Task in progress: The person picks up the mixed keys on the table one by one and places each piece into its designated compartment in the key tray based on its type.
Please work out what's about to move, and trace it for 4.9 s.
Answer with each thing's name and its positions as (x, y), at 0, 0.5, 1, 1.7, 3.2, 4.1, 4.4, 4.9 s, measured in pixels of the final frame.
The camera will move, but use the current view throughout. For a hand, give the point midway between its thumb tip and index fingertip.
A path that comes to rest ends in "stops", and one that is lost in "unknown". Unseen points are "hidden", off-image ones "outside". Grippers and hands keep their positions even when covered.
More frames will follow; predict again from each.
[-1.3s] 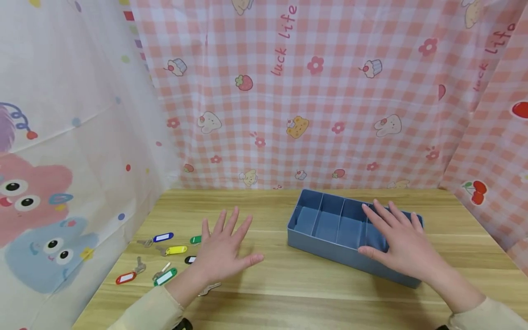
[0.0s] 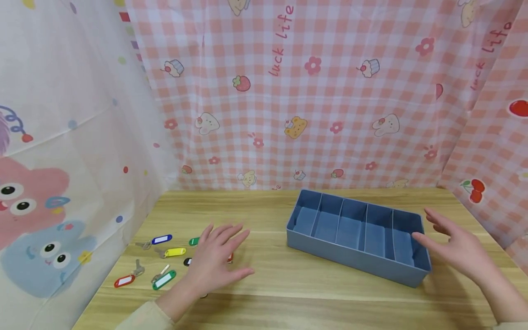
blue five-compartment tray: (357, 237) (357, 237) (357, 237) (357, 237) (323, 241) (313, 244) stops
left hand: (251, 247) (239, 249) (226, 249) (206, 246) (151, 247) (138, 259) (140, 261) (142, 265)
right hand: (411, 218) (418, 221) (418, 224) (412, 229) (374, 225) (363, 225) stops

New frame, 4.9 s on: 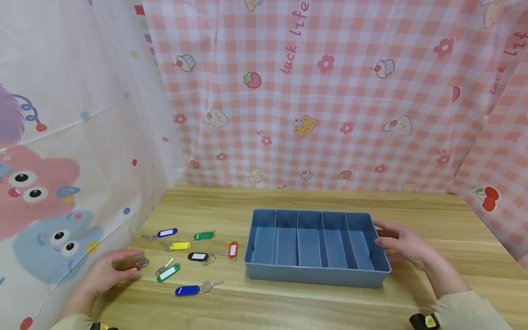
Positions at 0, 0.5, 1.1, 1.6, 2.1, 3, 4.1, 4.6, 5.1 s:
key with red tag: (142, 263) (142, 263) (142, 262) (144, 262) (144, 257) (167, 249) (215, 235) (233, 233) (251, 233)
left hand: (148, 258) (146, 260) (146, 262) (148, 255) (148, 246) (167, 230) (212, 220) (232, 219) (251, 220)

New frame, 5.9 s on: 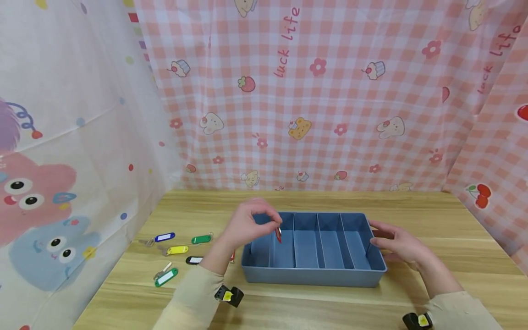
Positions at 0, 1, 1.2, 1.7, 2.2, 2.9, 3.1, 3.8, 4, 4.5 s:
key with red tag: (279, 235) (321, 236) (329, 234) (347, 232) (357, 229) (358, 225) (357, 225) (358, 227) (357, 248) (357, 248)
left hand: (278, 220) (321, 222) (330, 219) (348, 217) (358, 215) (358, 210) (357, 211) (358, 212) (359, 210) (358, 207)

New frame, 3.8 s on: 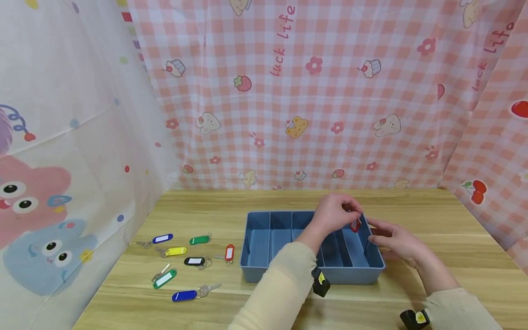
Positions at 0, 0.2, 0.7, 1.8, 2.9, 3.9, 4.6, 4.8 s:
key with red tag: (356, 225) (354, 246) stops
left hand: (356, 211) (356, 208) (355, 205) (351, 206) (311, 207) (266, 197) (248, 204) (243, 208)

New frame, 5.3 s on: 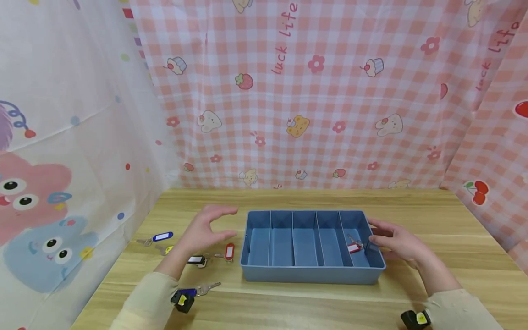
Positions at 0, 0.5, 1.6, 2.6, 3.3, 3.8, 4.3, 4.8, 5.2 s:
key with red tag: (229, 252) (229, 252) (229, 252) (231, 249) (229, 254) (228, 249) (227, 245) (227, 236) (226, 230)
left hand: (237, 220) (234, 236) (232, 257) (233, 256) (230, 250) (228, 242) (228, 235) (227, 225) (227, 218)

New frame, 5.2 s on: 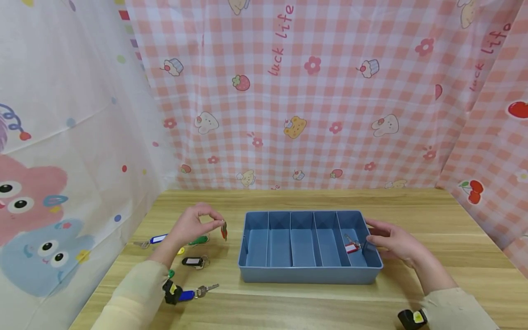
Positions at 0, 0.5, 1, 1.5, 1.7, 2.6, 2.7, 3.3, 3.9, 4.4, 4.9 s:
key with red tag: (224, 231) (227, 226) (233, 223) (241, 222) (245, 222) (270, 217) (274, 218) (291, 221) (314, 224) (329, 228) (344, 233)
left hand: (225, 219) (227, 214) (233, 212) (241, 210) (245, 210) (270, 205) (273, 205) (291, 209) (313, 212) (329, 217) (344, 221)

